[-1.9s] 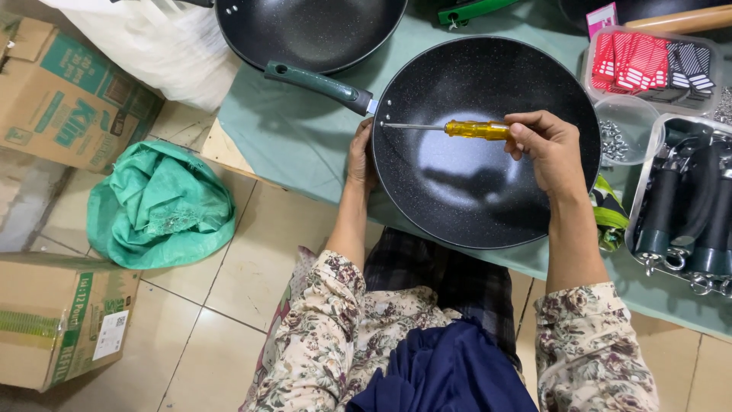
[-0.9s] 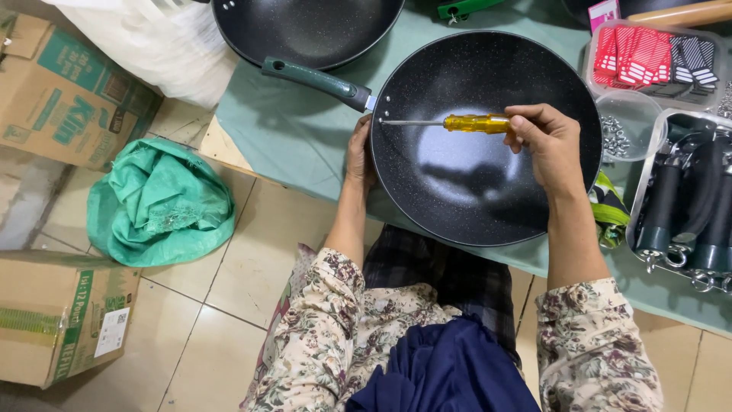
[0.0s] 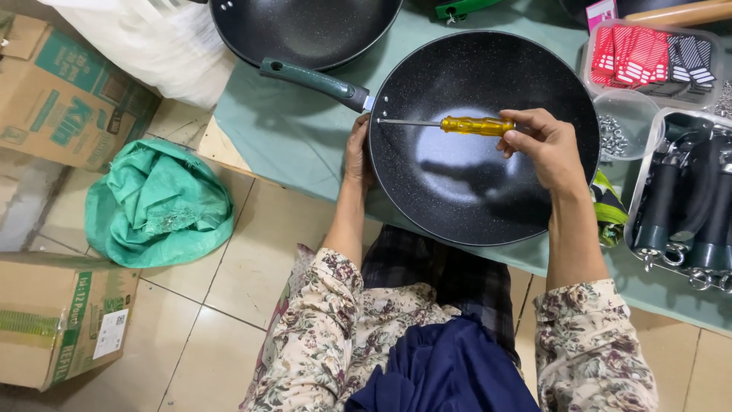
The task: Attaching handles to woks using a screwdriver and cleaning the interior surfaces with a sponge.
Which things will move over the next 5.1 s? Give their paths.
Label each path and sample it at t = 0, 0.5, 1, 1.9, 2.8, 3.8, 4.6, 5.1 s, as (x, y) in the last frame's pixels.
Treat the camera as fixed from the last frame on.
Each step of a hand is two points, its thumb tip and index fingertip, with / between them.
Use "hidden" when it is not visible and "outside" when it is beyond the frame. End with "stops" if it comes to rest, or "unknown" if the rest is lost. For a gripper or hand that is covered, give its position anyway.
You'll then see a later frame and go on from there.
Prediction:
right hand: (505, 136)/(505, 116) (504, 129)/(504, 123) (505, 131)/(507, 113) (502, 134)/(503, 117) (503, 128)/(499, 117) (509, 118)/(498, 122) (506, 122)/(496, 119) (503, 129)/(495, 124)

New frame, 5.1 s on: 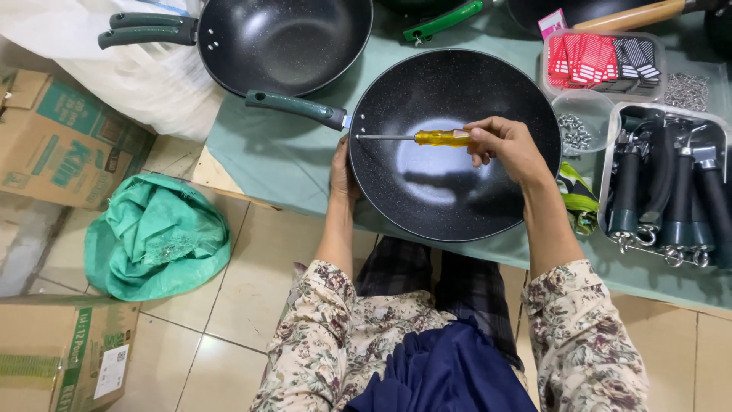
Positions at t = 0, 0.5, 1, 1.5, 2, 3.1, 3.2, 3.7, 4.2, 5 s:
yellow-handled screwdriver: (426, 137) (426, 138) (426, 136) (426, 136) (424, 135) (425, 135) (425, 134) (427, 136) (492, 139) (600, 226)
left hand: (351, 138)/(356, 137) (352, 139)/(356, 140) (352, 139)/(357, 141) (352, 139)/(357, 140) (350, 139)/(355, 140) (354, 140)/(356, 142) (354, 138)/(357, 140) (346, 156)/(343, 143) (461, 188)/(469, 172) (592, 274)/(596, 251)
right hand: (471, 132)/(465, 129) (465, 145)/(464, 124) (464, 142)/(465, 126) (467, 134)/(467, 123) (471, 126)/(467, 122) (469, 127)/(464, 125) (471, 126)/(465, 123) (468, 130)/(465, 125) (546, 155)/(544, 144) (597, 264)/(612, 261)

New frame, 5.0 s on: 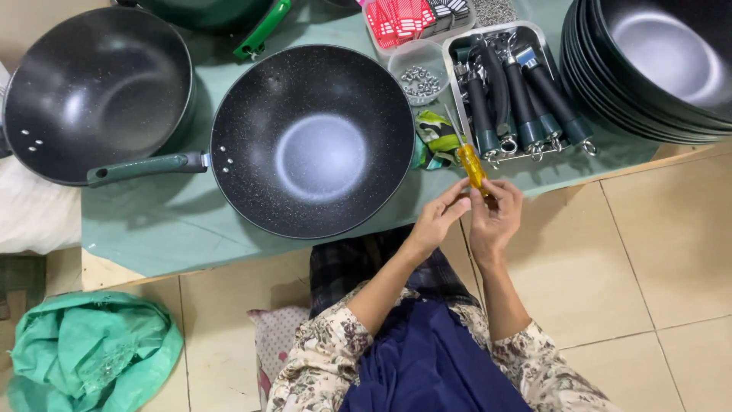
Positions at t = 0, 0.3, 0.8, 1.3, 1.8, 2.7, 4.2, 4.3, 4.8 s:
black speckled wok with green handle: (312, 142) (312, 142) (312, 142) (312, 142) (312, 142) (315, 142) (332, 153) (323, 151) (310, 145)
yellow-handled screwdriver: (467, 154) (464, 143) (462, 149) (459, 137) (457, 139) (452, 143) stops
left hand: (474, 199)/(473, 177) (450, 171)/(455, 150) (446, 152)/(455, 135) (438, 180)/(447, 153) (392, 238)/(396, 227) (378, 229)/(362, 225) (320, 242)/(312, 238) (350, 241)/(343, 237) (328, 236)/(330, 235)
right hand: (478, 188)/(486, 180) (460, 163)/(468, 152) (480, 176)/(487, 166) (456, 169)/(454, 162) (419, 129)/(426, 117) (388, 208)/(393, 194) (419, 185)/(422, 164) (405, 190)/(412, 168) (389, 173)/(397, 155)

